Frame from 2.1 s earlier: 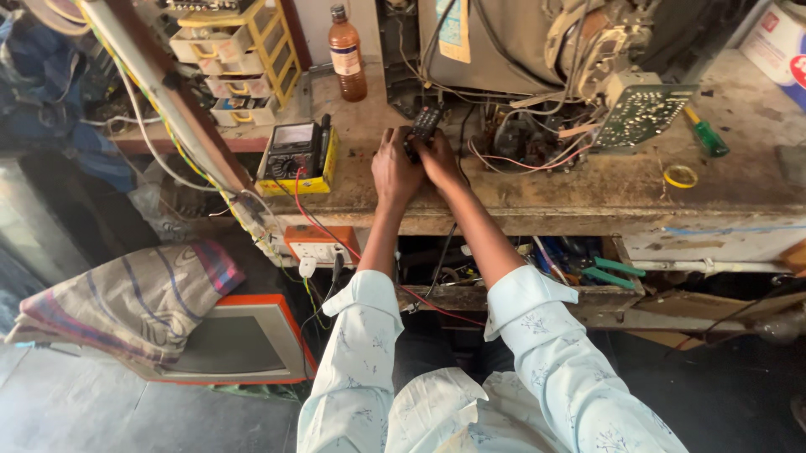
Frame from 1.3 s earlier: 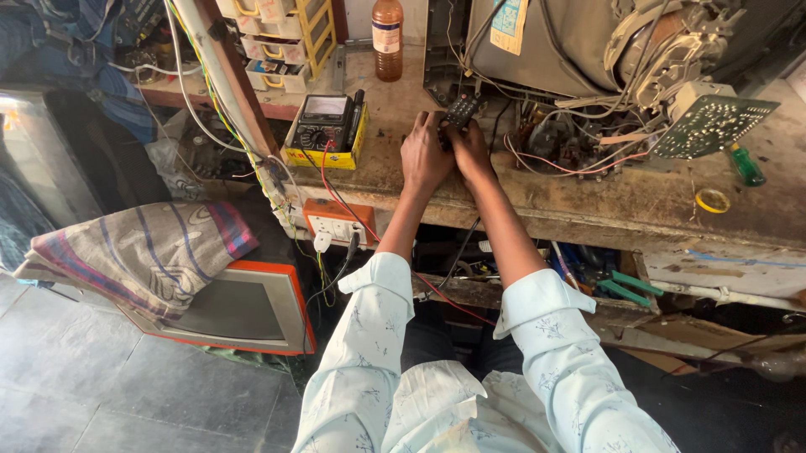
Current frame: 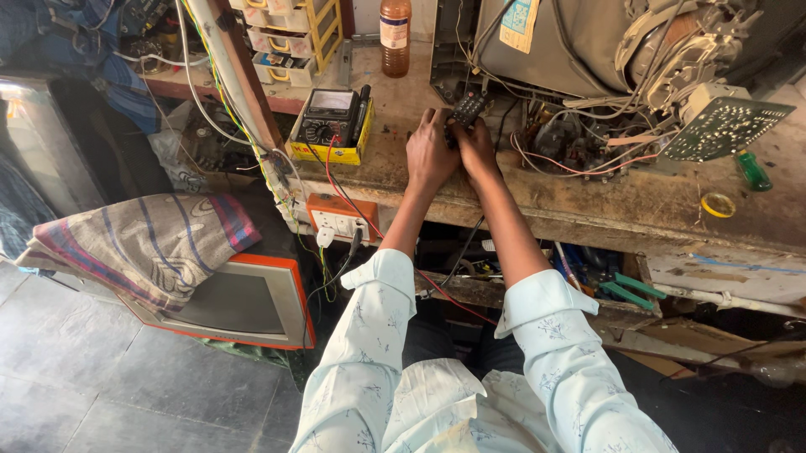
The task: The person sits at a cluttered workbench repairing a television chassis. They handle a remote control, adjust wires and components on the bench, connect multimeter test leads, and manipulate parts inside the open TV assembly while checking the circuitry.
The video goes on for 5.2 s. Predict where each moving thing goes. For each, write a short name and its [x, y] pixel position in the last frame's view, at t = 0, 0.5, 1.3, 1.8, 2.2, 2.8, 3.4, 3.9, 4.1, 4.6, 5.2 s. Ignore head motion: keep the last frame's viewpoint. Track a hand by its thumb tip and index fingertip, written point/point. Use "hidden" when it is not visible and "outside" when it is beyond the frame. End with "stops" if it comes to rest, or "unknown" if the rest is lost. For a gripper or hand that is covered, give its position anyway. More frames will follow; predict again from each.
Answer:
black remote control: [467, 109] [467, 111] [464, 123] [464, 127] [467, 128] [427, 118] [414, 124] hidden hidden hidden hidden
left hand: [458, 123]/[453, 107] [459, 122]/[453, 108] [468, 138]/[454, 114] [467, 143]/[454, 118] [468, 148]/[458, 123] [439, 129]/[421, 110] [428, 144]/[417, 126] unknown
right hand: [446, 107]/[448, 103] [447, 107]/[449, 102] [479, 92]/[464, 95] [490, 90]/[472, 86] [493, 95]/[478, 95] [474, 90]/[466, 98] [453, 104]/[446, 104] [506, 312]/[498, 309] [522, 357]/[516, 351] [483, 368]/[480, 365] [494, 381]/[479, 361]

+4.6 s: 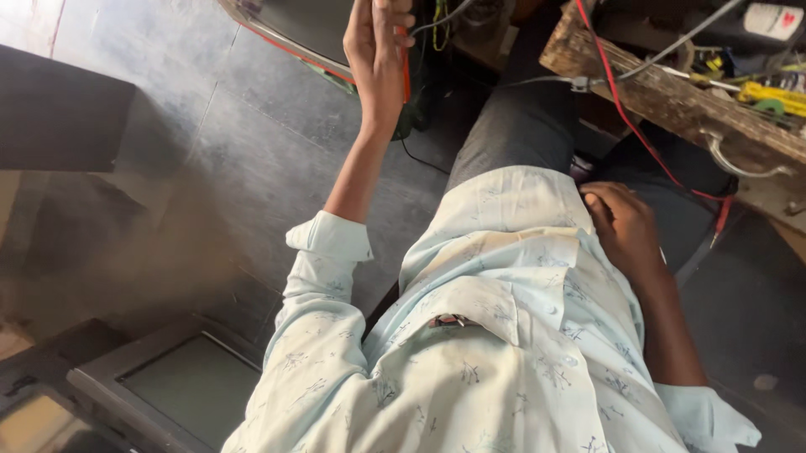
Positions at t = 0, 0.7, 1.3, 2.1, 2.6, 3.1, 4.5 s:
grey cable with red and white plugs: [441, 18] [424, 17] [410, 17] [438, 88] [411, 193] [317, 219] [345, 191]
left hand: [386, 4]/outside outside [391, 18]/[421, 6] [421, 145]/[412, 152] [393, 324]/[423, 331] [273, 396]/[314, 393] [496, 141]/[496, 133]
right hand: [588, 196]/[584, 189] [592, 211]/[586, 183] [604, 223]/[587, 186] [567, 172]/[561, 159] [477, 224]/[451, 189] [523, 231]/[506, 209] [516, 171]/[522, 148]

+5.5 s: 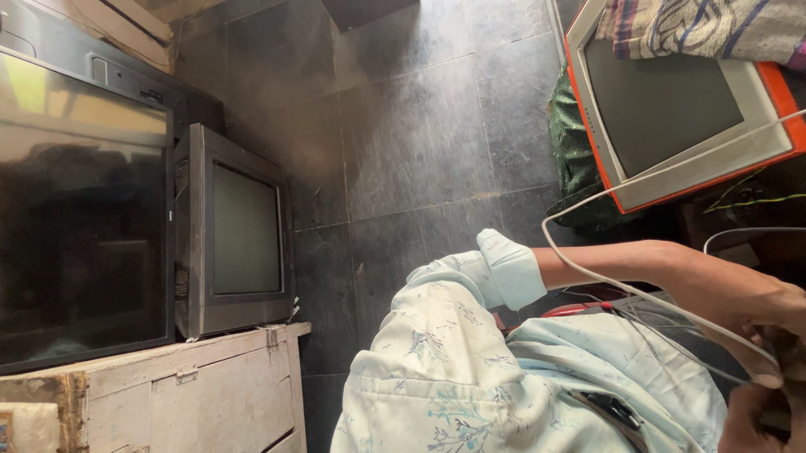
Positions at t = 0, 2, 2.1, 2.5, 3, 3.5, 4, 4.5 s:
grey cable with red and white plugs: [604, 279] [637, 309] [648, 329] [643, 432] outside outside outside outside
left hand: [738, 382]/[783, 363] [754, 443]/[750, 426] outside outside outside outside outside outside

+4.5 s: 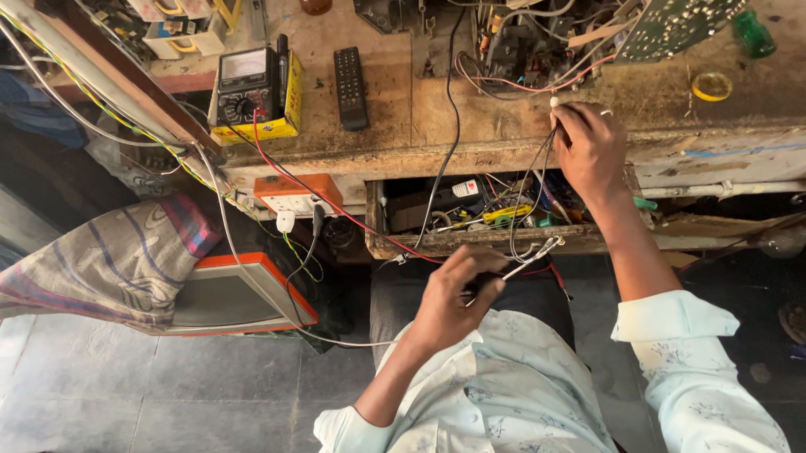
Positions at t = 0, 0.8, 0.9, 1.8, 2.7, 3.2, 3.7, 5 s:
grey cable with red and white plugs: [472, 297] [455, 305] [456, 305] [465, 304] [461, 313] [455, 306] [447, 308] [467, 303]
left hand: [500, 285]/[502, 265] [493, 238]/[495, 224] [496, 234]/[499, 220] [495, 236]/[496, 224] [500, 239]/[500, 227] [494, 236]/[494, 224] [491, 236]/[491, 224] [533, 156]/[531, 152]
right hand: [554, 117]/[556, 107] [559, 107]/[563, 97] [556, 109]/[560, 98] [551, 107]/[558, 102] [553, 107]/[560, 102] [553, 102]/[557, 98] [552, 100]/[554, 98] [547, 161]/[552, 156]

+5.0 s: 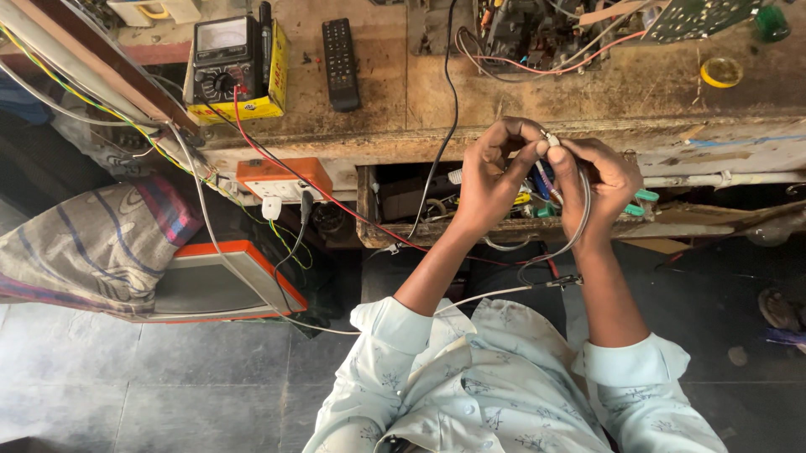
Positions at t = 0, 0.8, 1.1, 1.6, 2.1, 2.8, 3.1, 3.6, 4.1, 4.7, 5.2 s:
grey cable with red and white plugs: [466, 299] [452, 273] [437, 272] [433, 270] [434, 272] [461, 304] [470, 294] [467, 308] [468, 317] [466, 314] [463, 301]
left hand: [541, 146]/[538, 141] [510, 162]/[505, 136] [506, 159]/[501, 137] [505, 158]/[500, 137] [504, 159]/[499, 139] [503, 162]/[502, 140] stops
right hand: [555, 151]/[560, 145] [559, 90]/[565, 92] [556, 89]/[560, 95] [559, 90]/[559, 88] [562, 81]/[562, 75] [586, 105]/[588, 92] [581, 98]/[589, 93] [576, 100]/[584, 91] [573, 100]/[580, 93] [576, 90]/[585, 81] [575, 91]/[582, 87]

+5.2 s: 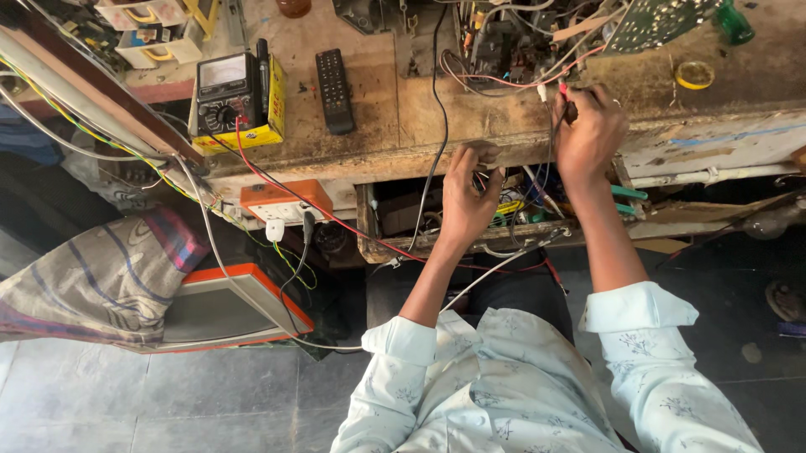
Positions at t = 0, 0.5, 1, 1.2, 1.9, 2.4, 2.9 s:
open CRT television chassis: [554, 30] [554, 30] [554, 30] [554, 30] outside outside outside
left hand: [498, 170]/[496, 151] [498, 172]/[495, 153] [440, 131]/[421, 103] [402, 111]/[385, 80] outside outside outside
right hand: [561, 95]/[567, 91] [560, 99]/[566, 88] [646, 68]/[651, 57] [667, 48]/[671, 26] outside outside outside

